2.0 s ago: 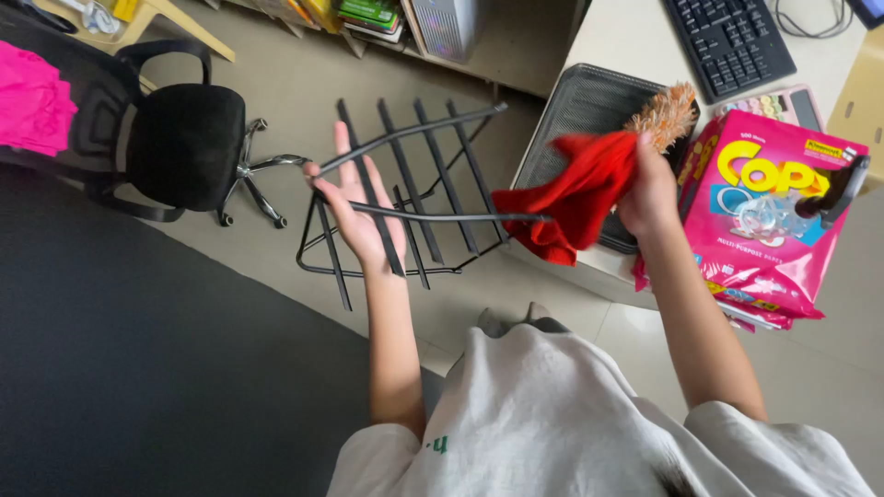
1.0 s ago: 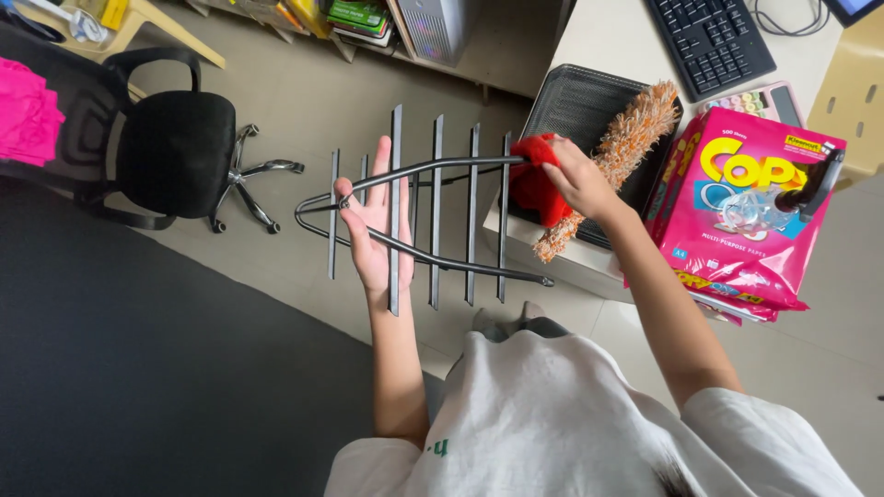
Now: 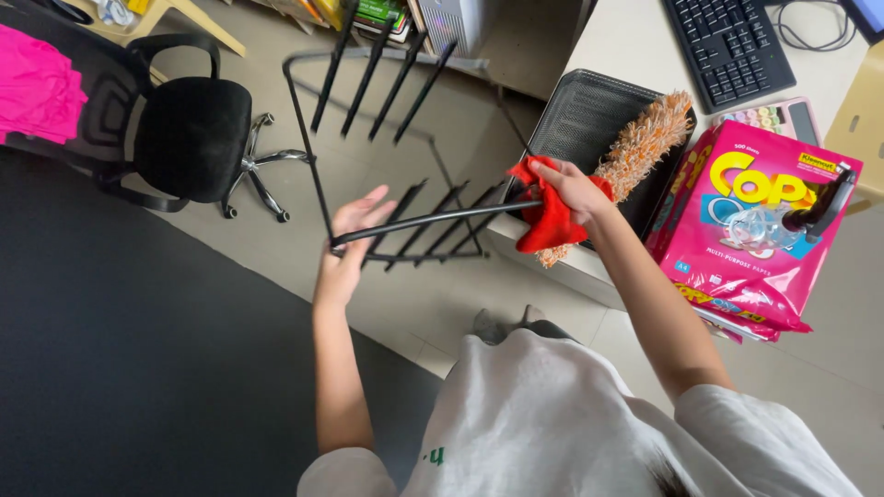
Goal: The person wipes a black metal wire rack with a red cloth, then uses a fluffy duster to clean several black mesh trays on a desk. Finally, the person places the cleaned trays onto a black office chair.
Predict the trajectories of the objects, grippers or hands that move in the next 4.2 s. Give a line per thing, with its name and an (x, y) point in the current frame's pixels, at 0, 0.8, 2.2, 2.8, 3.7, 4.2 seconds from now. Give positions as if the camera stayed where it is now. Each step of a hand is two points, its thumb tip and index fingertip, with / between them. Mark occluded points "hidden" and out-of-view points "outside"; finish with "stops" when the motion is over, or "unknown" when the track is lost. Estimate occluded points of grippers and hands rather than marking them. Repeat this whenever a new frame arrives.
black metal wire rack: (407, 152) (392, 137) (409, 242) (385, 221) (392, 184) (398, 184)
red cloth: (555, 210) (490, 207) (493, 222) (485, 250) (697, 167) (539, 214)
left hand: (371, 238)/(375, 206) (457, 194)/(444, 175) (414, 199)/(409, 195) (374, 187)/(364, 185) (359, 135)/(353, 145) (365, 134)/(360, 142)
right hand: (530, 167)/(519, 175) (494, 171)/(486, 167) (544, 151)/(510, 158) (499, 170)/(498, 152) (797, 142)/(799, 108) (485, 216)/(476, 207)

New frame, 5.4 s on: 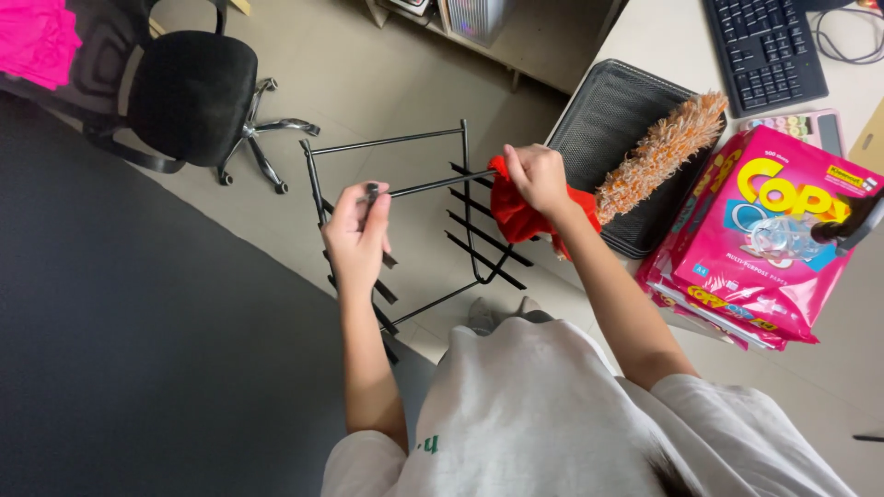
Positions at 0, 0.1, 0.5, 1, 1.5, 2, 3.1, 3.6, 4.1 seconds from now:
black metal wire rack: (414, 221) (419, 215) (430, 158) (421, 208) (442, 189) (439, 207) (435, 205) (443, 176) (423, 183)
red cloth: (532, 210) (534, 209) (535, 190) (569, 172) (537, 221) (508, 237) (521, 246) (526, 196) (534, 211)
left hand: (387, 197)/(384, 188) (369, 196)/(368, 191) (406, 186)/(390, 164) (453, 194)/(423, 207) (415, 215)/(397, 227) (422, 203)/(409, 224) (339, 171)/(336, 200) (376, 149)/(367, 179) (328, 160)/(325, 191)
right hand: (507, 153)/(515, 169) (501, 150)/(518, 174) (479, 145)/(501, 173) (664, 100)/(611, 111) (486, 192)/(480, 197) (455, 248)/(437, 217) (516, 296)/(469, 272) (479, 212)/(456, 196) (578, 191)/(556, 190)

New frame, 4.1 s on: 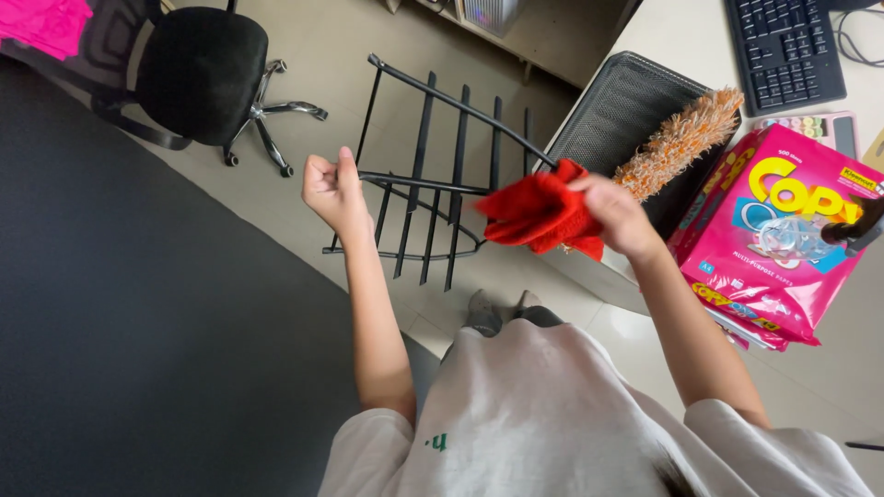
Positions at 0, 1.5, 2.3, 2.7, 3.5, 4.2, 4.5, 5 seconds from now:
black metal wire rack: (435, 177) (408, 131) (452, 205) (458, 229) (495, 177) (470, 207) (460, 200) (443, 178)
red cloth: (546, 210) (647, 185) (518, 174) (543, 277) (580, 122) (551, 199) (546, 189) (609, 167)
left hand: (342, 149)/(337, 181) (317, 155)/(312, 184) (369, 159)/(351, 186) (377, 164)/(358, 187) (371, 176)/(347, 187) (411, 200)/(400, 194) (493, 185)/(485, 166) (411, 163)/(410, 152)
right hand: (592, 191)/(570, 190) (755, 133)/(705, 108) (492, 182)/(486, 131) (547, 338)/(512, 303) (543, 73)/(553, 43) (505, 123)/(516, 116) (506, 111)/(518, 116) (685, 110)/(616, 98)

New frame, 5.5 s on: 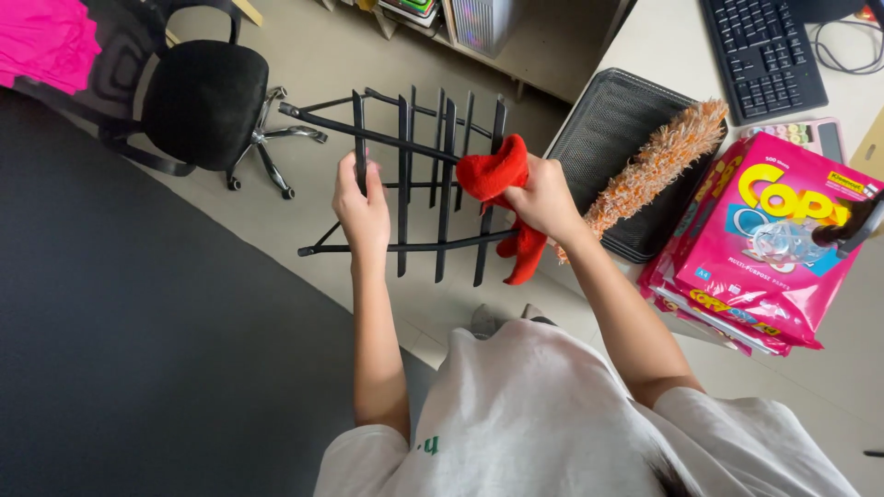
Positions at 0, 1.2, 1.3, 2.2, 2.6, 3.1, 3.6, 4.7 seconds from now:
black metal wire rack: (414, 179) (404, 222) (401, 222) (438, 189) (452, 197) (483, 202) (483, 181) (342, 199)
red cloth: (504, 193) (525, 174) (513, 172) (627, 141) (506, 160) (540, 200) (737, 96) (724, 250)
left hand: (373, 164)/(371, 154) (427, 235)/(427, 254) (420, 241)/(420, 260) (419, 226)/(428, 247) (429, 234)/(435, 253) (420, 214)/(430, 242) (443, 174)/(450, 205) (216, 229)/(236, 244)
right hand: (499, 183)/(505, 174) (442, 179)/(452, 164) (489, 145)/(487, 139) (683, 109)/(650, 83) (414, 136)/(403, 92) (567, 146)/(551, 127) (872, 58)/outside (462, 185)/(441, 162)

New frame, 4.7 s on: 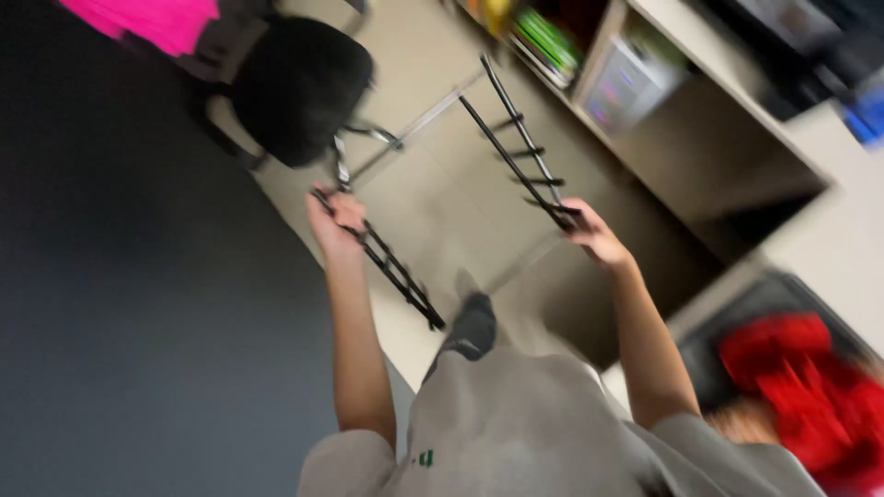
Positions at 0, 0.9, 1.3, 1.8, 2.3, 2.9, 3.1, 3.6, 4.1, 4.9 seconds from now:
black metal wire rack: (449, 200) (378, 149) (353, 156) (347, 152) (333, 64) stops
red cloth: (801, 393) (801, 393) (801, 393) (801, 393) (801, 393) (801, 393) (801, 393) (801, 393) (825, 466) outside
orange fluffy duster: (746, 421) (746, 421) (746, 421) (746, 421) (746, 421) (746, 421) (746, 421) (746, 421) (790, 473) (871, 441)
black mesh tray: (767, 359) (767, 359) (767, 359) (767, 359) (767, 359) (767, 359) (767, 359) (767, 359) (767, 359) (751, 423)
left hand: (311, 175)/(326, 198) (272, 165)/(294, 167) (280, 155)/(272, 155) (282, 152)/(265, 143) (339, 67)/(332, 44) (542, 149)/(555, 146) (584, 232)/(594, 235) (678, 372)/(693, 386) (809, 398)/(807, 402) (744, 323)/(754, 319)
right hand: (568, 234)/(559, 203) (401, 95)/(405, 92) (357, 91)/(365, 93) (344, 78)/(357, 78) (372, 56)/(380, 29) (558, 182)/(584, 170) (615, 282)/(644, 283) (667, 424)/(693, 451) (696, 443)/(718, 461) (776, 425)/(792, 433)

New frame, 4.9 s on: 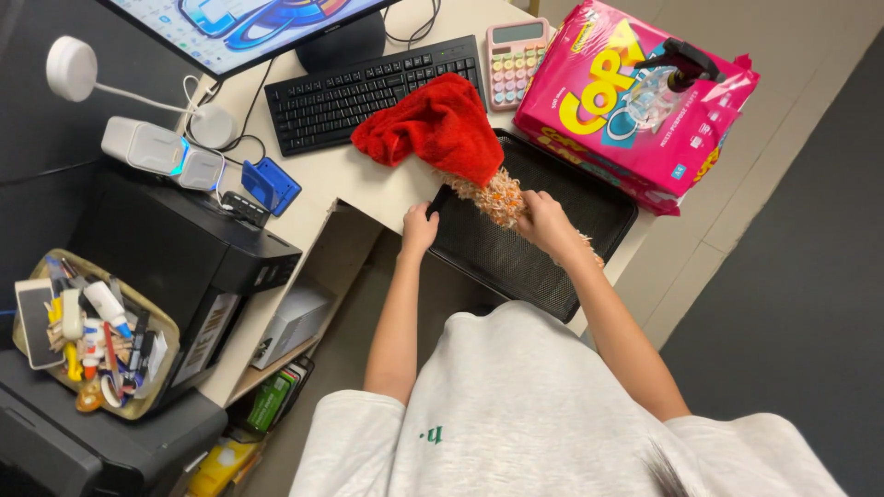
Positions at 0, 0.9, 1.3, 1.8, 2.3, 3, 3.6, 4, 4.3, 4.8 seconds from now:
orange fluffy duster: (500, 200) (519, 191) (496, 194) (380, 324) (312, 359) outside (299, 474) (380, 302) (340, 381) (388, 265)
black mesh tray: (528, 228) (495, 204) (499, 206) (415, 264) (368, 351) (314, 358) (316, 352) (301, 389) (356, 394) (368, 422)
left hand: (436, 211)/(429, 200) (408, 217)/(400, 222) (406, 222)/(396, 220) (315, 322)/(316, 290) (276, 431)/(274, 391) (228, 492)/(213, 459) (263, 487)/(242, 464) outside/(253, 489) outside/(272, 483) outside
right hand: (521, 213)/(523, 193) (555, 206)/(544, 200) (546, 229)/(528, 192) (489, 307)/(469, 300) (407, 349)/(398, 348) (409, 428)/(386, 426) (419, 404)/(394, 407) (448, 310)/(437, 304) (437, 337)/(411, 335) (436, 285)/(431, 271)

